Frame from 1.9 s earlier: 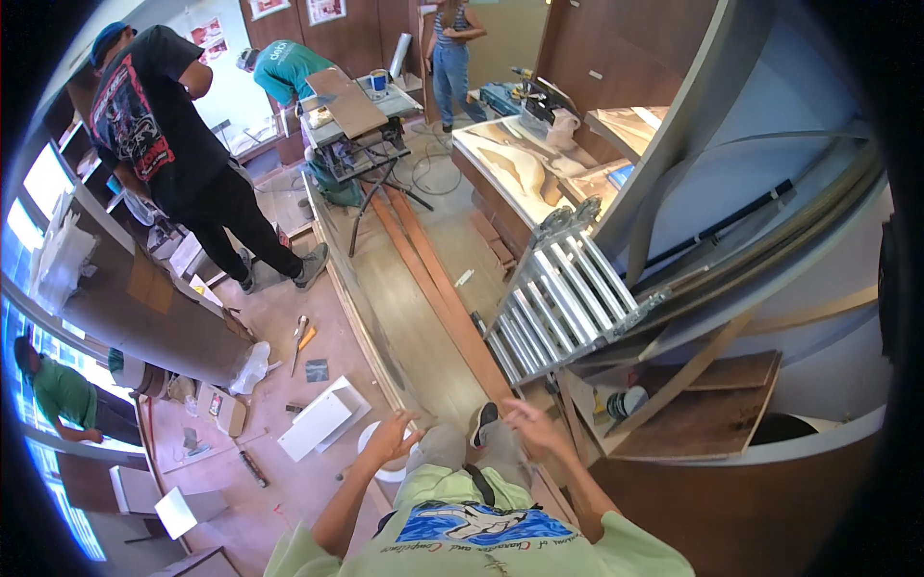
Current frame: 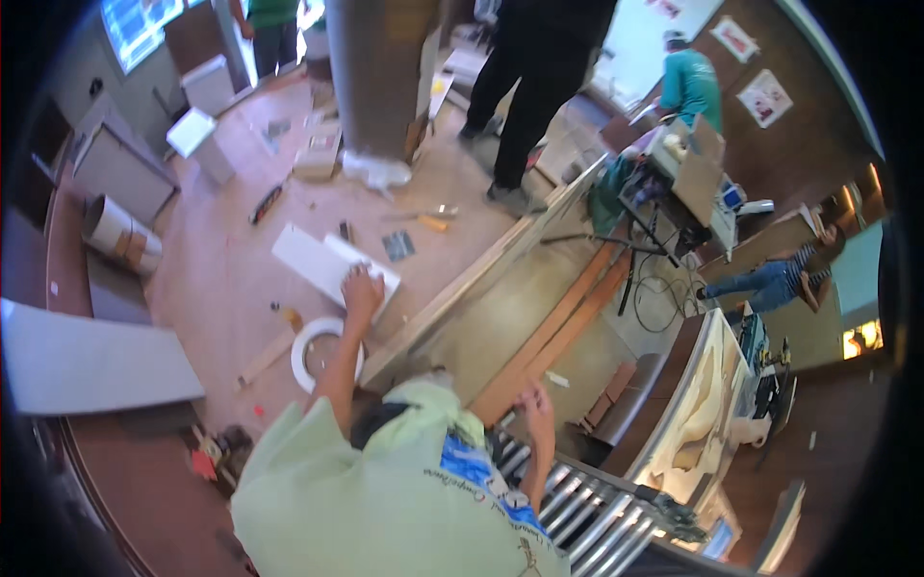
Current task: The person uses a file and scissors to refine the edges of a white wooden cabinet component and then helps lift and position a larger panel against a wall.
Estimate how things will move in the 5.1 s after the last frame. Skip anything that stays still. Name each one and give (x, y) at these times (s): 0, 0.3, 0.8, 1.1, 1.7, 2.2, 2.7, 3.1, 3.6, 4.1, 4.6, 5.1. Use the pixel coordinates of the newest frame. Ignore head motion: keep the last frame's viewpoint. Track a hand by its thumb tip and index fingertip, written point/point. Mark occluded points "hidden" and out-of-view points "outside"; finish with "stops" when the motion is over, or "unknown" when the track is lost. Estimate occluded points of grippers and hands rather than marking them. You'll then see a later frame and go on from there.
left hand: (383, 282)/(371, 271) (375, 282)/(350, 270) (387, 298)/(372, 279) (418, 320)/(404, 309) (385, 301)/(355, 287) (388, 306)/(370, 284) (393, 309)/(378, 293) (368, 306)/(358, 296) (332, 262)/(308, 265) stops
right hand: (524, 398)/(527, 383) (543, 375)/(541, 362) (535, 326)/(527, 315) (548, 304)/(537, 295) (540, 302)/(529, 298) (566, 367)/(560, 365) (557, 337)/(552, 332) (468, 263)/(461, 252) (397, 273)/(379, 278) (346, 239)/(331, 246) (379, 243)/(368, 247) (412, 222)/(407, 218)

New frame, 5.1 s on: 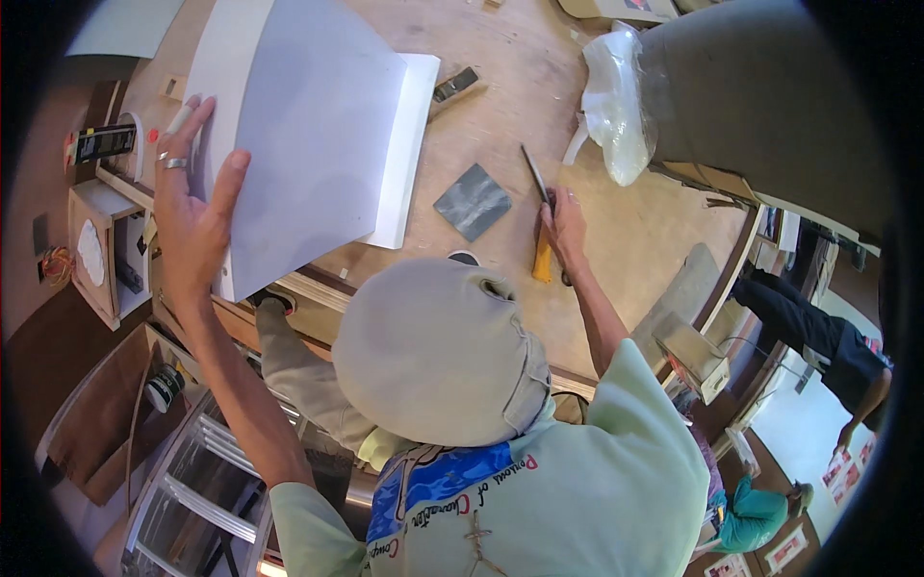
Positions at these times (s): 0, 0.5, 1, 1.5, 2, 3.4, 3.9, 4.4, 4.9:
white wooden cabinet component: (310, 144) (300, 150) (294, 151) (292, 152) (295, 156) (293, 150) stops
flat metal hand file: (543, 188) (437, 166) (427, 127) (414, 153) (414, 122) (414, 100) (416, 59) (405, 86) (504, 101)
right hand: (547, 203)/(552, 190) (467, 202)/(455, 170) (461, 165)/(451, 128) (454, 192)/(441, 156) (452, 160)/(443, 125) (454, 136)/(447, 108) (455, 90)/(449, 61) (449, 105)/(447, 78) (530, 126)/(533, 98)

